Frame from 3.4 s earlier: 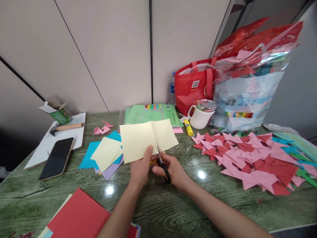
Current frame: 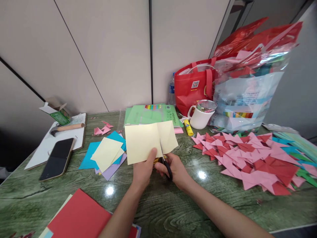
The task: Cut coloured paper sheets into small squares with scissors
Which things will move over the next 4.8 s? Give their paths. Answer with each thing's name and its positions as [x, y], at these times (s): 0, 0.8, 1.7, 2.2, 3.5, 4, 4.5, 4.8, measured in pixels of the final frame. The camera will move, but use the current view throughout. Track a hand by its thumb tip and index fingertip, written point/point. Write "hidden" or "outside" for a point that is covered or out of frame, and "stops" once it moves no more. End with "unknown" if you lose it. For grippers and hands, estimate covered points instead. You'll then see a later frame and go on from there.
black-handled scissors: [165, 162] [165, 162] [166, 161] [164, 162] [177, 147] [183, 148] [176, 151] [161, 166]
pale yellow paper sheet: [150, 141] [150, 141] [151, 141] [148, 141] [158, 172] [155, 149] [149, 137] [133, 136]
left hand: [153, 149]/[148, 143] [154, 149]/[149, 144] [155, 150]/[152, 147] [152, 148]/[148, 144] [149, 150]/[158, 151] [172, 168]/[168, 154] [149, 143]/[142, 135] [135, 138]/[137, 131]
right hand: [154, 166]/[156, 160] [153, 166]/[156, 162] [154, 165]/[158, 163] [153, 166]/[157, 162] [167, 148]/[163, 146] [173, 143]/[174, 141] [169, 147]/[170, 148] [157, 172]/[152, 166]

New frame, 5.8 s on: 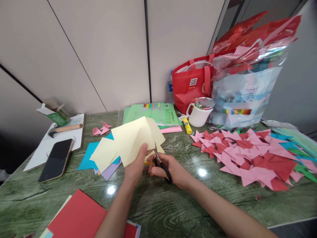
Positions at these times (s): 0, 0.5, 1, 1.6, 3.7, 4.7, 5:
pale yellow paper sheet: [137, 138] [140, 136] [143, 134] [141, 140] hidden [141, 141] [142, 140]
left hand: [145, 145]/[140, 139] [141, 141]/[135, 131] [148, 143]/[139, 134] [148, 145]/[146, 142] unknown
right hand: [152, 171]/[150, 163] [154, 167]/[149, 164] [155, 167]/[150, 169] [152, 171]/[149, 168] [152, 180]/[149, 164] stops

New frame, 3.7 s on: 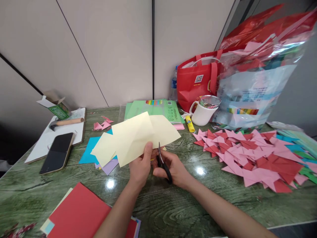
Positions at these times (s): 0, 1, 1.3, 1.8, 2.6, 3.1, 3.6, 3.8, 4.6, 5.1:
pale yellow paper sheet: hidden [144, 137] [144, 136] [146, 135] [148, 134] [148, 134] [147, 134] [145, 136] [147, 137] [150, 139]
right hand: [154, 177]/[151, 160] [154, 175]/[153, 162] [153, 174]/[154, 164] [152, 173]/[156, 157] [152, 172]/[154, 158] [152, 170]/[154, 158] [151, 166]/[154, 160] [152, 164]/[154, 158] [152, 162]/[156, 160] [153, 163]/[157, 157]

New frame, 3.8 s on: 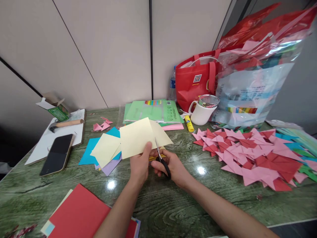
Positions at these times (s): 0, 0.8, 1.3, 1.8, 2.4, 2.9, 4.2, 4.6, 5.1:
black-handled scissors: [161, 159] [162, 159] [164, 159] [165, 159] [165, 158] [165, 158] [165, 154] [173, 154] [175, 147]
pale yellow paper sheet: [144, 137] [146, 138] [149, 139] [149, 139] [148, 139] [148, 138] [142, 140] [135, 139] [140, 138]
left hand: [152, 143]/[151, 144] [152, 143]/[147, 137] [156, 145]/[155, 149] [156, 146]/[153, 146] [156, 146]/[155, 148] [157, 145]/[157, 151] [154, 143]/[164, 146] [147, 142]/[148, 137] [151, 142]/[153, 138]
right hand: [151, 165]/[153, 158] [151, 163]/[156, 161] [152, 163]/[156, 158] [153, 161]/[155, 158] [153, 161]/[156, 159] [154, 160]/[158, 159] [157, 155]/[158, 159] [161, 154]/[166, 147] [173, 143]/[175, 141]

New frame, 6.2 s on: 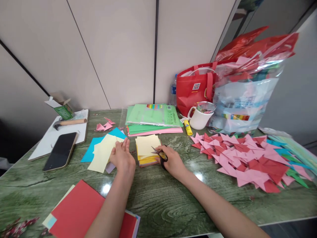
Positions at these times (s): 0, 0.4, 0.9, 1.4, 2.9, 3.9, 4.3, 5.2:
black-handled scissors: [161, 155] [163, 151] [187, 143] [187, 143] [177, 146] [185, 142] [187, 141] [158, 168]
pale yellow paper sheet: [148, 145] [148, 145] [157, 137] [161, 135] [158, 147] [153, 137] [147, 132] [133, 131]
left hand: [119, 142]/[118, 145] [125, 140]/[127, 142] [140, 137]/[137, 135] [152, 142]/[147, 137] [152, 142]/[166, 146] [151, 139]/[146, 131] [144, 136]/[138, 129] [139, 134]/[133, 128]
right hand: [158, 158]/[155, 151] [158, 155]/[159, 149] [176, 139]/[182, 138] [179, 139]/[185, 137] [170, 144]/[164, 142] [174, 140]/[179, 136] [180, 137]/[182, 134] [150, 183]/[146, 170]

